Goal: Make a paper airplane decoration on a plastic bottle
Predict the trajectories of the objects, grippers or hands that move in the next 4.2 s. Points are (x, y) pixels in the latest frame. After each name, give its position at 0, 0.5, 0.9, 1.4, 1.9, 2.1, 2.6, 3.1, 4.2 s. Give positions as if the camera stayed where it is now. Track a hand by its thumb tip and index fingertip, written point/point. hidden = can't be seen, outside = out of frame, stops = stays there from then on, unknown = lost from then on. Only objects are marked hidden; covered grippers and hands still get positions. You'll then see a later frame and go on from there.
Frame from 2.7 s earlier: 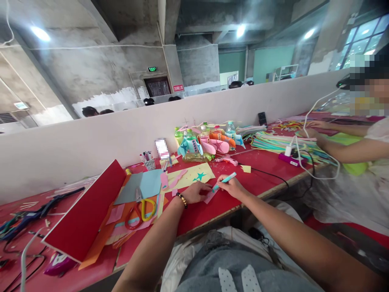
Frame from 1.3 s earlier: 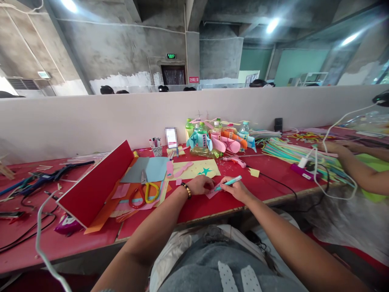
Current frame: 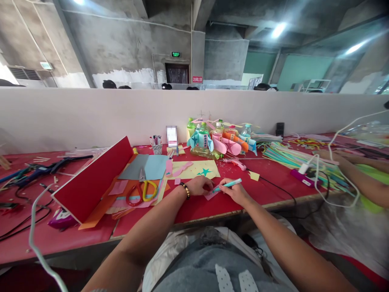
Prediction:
right hand: (220, 187)/(222, 190) (220, 187)/(221, 190) (220, 187)/(221, 190) (220, 187)/(222, 190) (220, 187)/(221, 190) (221, 186)/(221, 189) (221, 186)/(221, 189) (221, 187)/(221, 189) (228, 181)/(228, 184)

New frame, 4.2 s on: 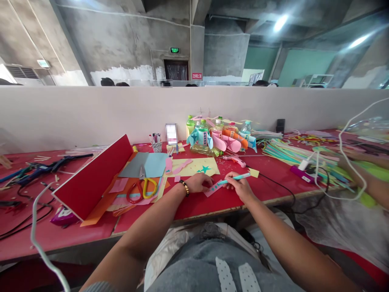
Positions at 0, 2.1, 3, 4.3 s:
teal marker pen: (236, 178) (250, 182) (237, 182) (227, 189)
left hand: (208, 191)/(212, 188) (175, 199)/(180, 188) (209, 202)/(210, 192) (210, 201)/(211, 192)
right hand: (227, 177)/(227, 181) (242, 183)/(240, 182) (231, 183)/(223, 179) (219, 190)/(218, 188)

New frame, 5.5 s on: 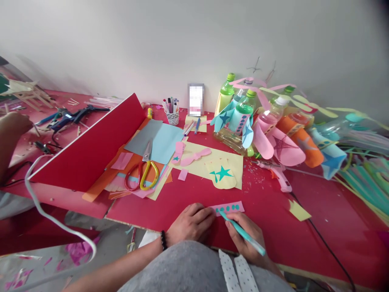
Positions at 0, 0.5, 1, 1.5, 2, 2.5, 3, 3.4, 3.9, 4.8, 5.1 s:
teal marker pen: (242, 233) (244, 233) (244, 234) (243, 234) (242, 232) (241, 232) (241, 233) (242, 233) (253, 236) (249, 231) (248, 230)
right hand: (230, 224)/(228, 220) (231, 224)/(229, 222) (231, 224)/(229, 222) (230, 225)/(228, 223) (230, 223)/(228, 219) (229, 224)/(227, 220) (230, 224)/(227, 222) (230, 225)/(227, 222) (239, 225)/(238, 218) (236, 221)/(236, 221) (235, 221)/(235, 220)

